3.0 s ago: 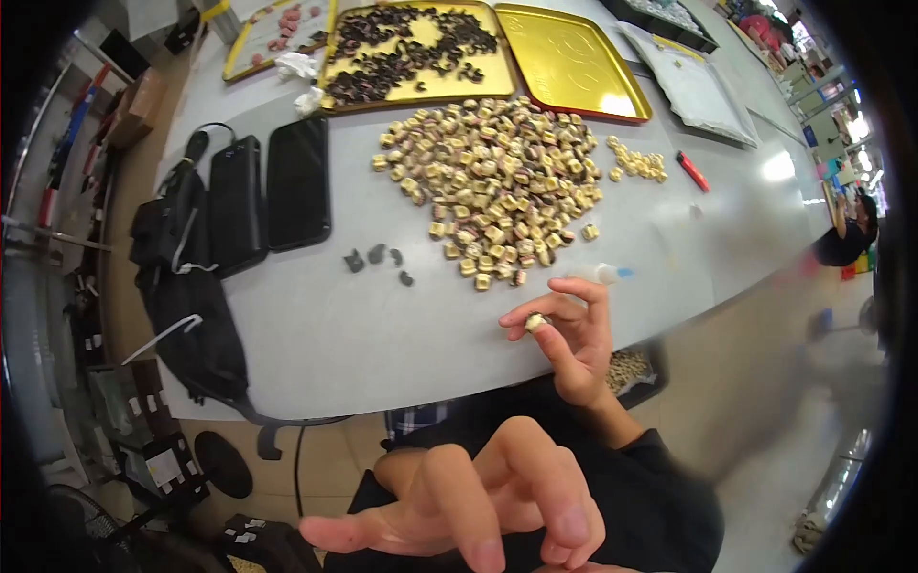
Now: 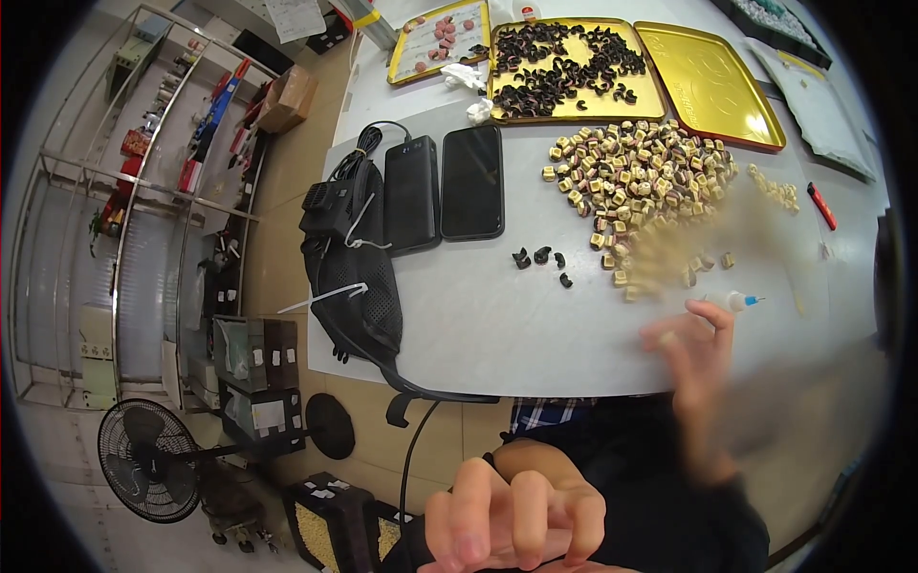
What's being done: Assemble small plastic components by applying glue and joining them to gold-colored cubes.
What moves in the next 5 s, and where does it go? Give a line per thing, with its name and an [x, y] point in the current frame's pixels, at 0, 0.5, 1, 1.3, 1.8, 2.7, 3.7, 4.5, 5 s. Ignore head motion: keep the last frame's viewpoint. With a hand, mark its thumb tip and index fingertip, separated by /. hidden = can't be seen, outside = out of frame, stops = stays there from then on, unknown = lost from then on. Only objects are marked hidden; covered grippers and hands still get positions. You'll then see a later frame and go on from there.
small gold cube with dark piece: [667, 340] [667, 339] [665, 338] [664, 339] [661, 341] [663, 341] [659, 340] [642, 336] [647, 337]
left hand: outside/[451, 568] outside outside outside [426, 493]/[494, 517] [424, 448]/[545, 507] [452, 479]/[539, 519] [555, 497]/[659, 546] [531, 483]/[643, 532]
right hand: [667, 343]/[686, 300] [666, 343]/[686, 301] [666, 343]/[686, 301] [664, 343]/[683, 300] [660, 346]/[679, 302] [656, 351]/[680, 305] [652, 351]/[676, 305] [638, 344]/[659, 299] [642, 348]/[662, 302]

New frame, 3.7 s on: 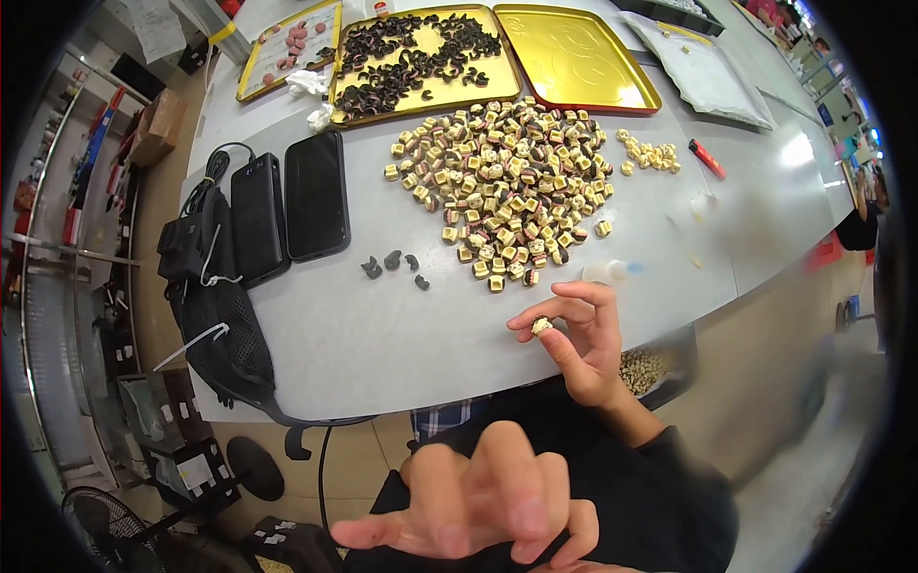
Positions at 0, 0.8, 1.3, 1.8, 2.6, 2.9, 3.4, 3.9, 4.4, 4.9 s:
small gold cube with dark piece: [541, 325] [520, 325] [526, 325] [526, 326] [527, 327] [531, 327] stops
left hand: [334, 529]/[432, 561] [441, 537]/[582, 567] [412, 525]/[556, 559] [406, 518]/[546, 550] [392, 528]/[521, 557] [388, 517]/[510, 551] [369, 499]/[478, 532] outside outside outside
right hand: [536, 337]/[552, 286] [518, 333]/[531, 283] [523, 336]/[536, 285] stops

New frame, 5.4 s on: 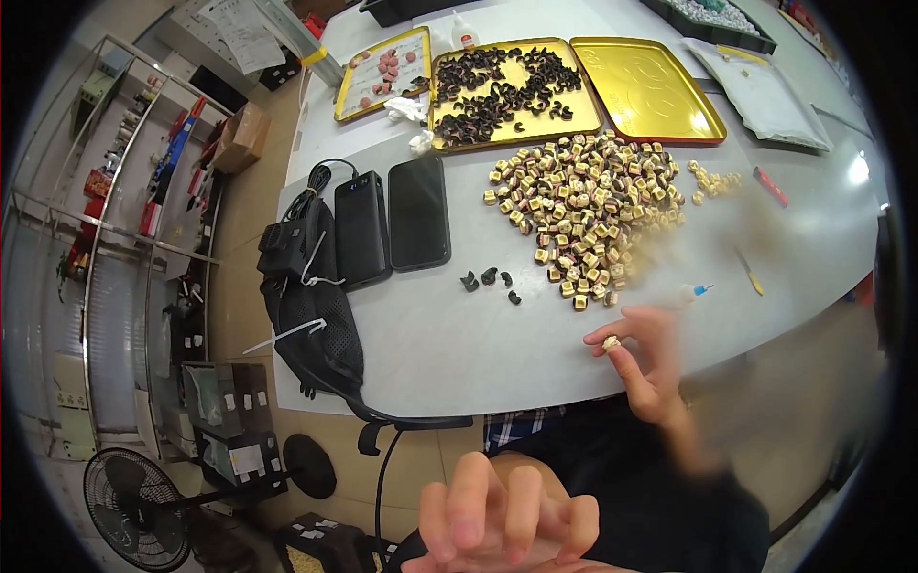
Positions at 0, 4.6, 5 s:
left hand: outside/[435, 563] outside [415, 530]/[468, 529]

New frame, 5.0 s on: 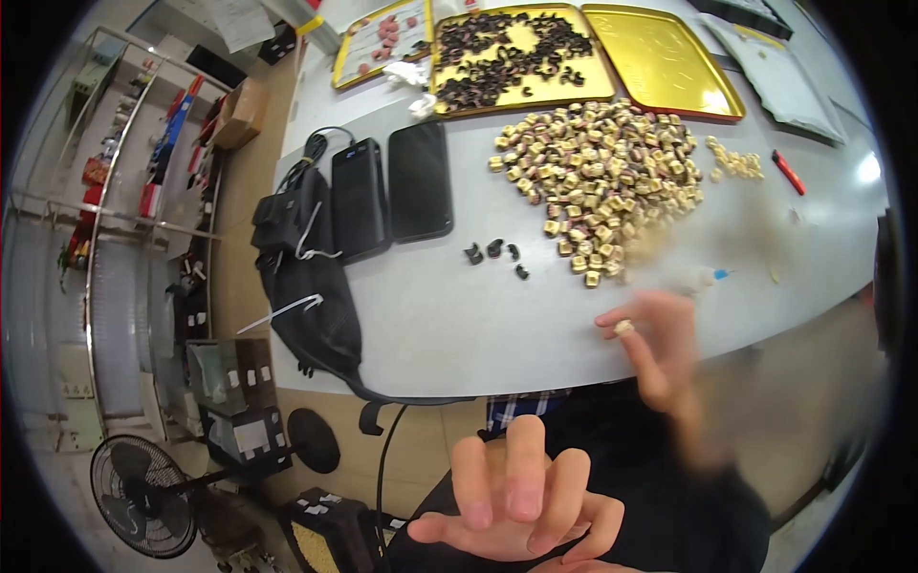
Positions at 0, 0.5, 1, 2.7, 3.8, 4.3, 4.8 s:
left hand: [411, 528]/[468, 530] [435, 539]/[489, 532] [426, 538]/[487, 528] [430, 546]/[480, 528] [581, 562]/[633, 503] [599, 571]/[645, 501] [584, 566]/[629, 510]

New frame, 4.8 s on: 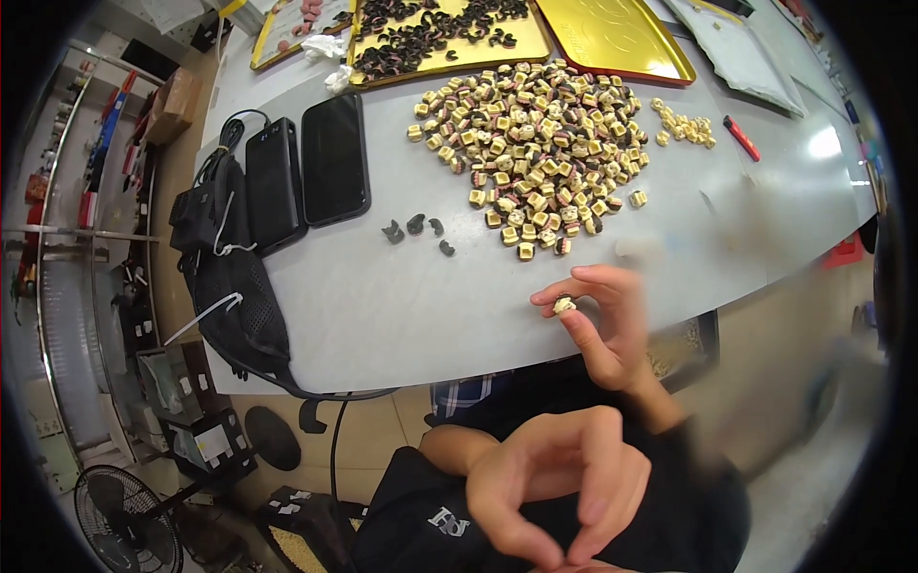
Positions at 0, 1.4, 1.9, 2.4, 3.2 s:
left hand: [546, 572]/[587, 514] [537, 559]/[544, 516] [547, 570]/[576, 518] [544, 558]/[586, 527] [548, 557]/[565, 536]

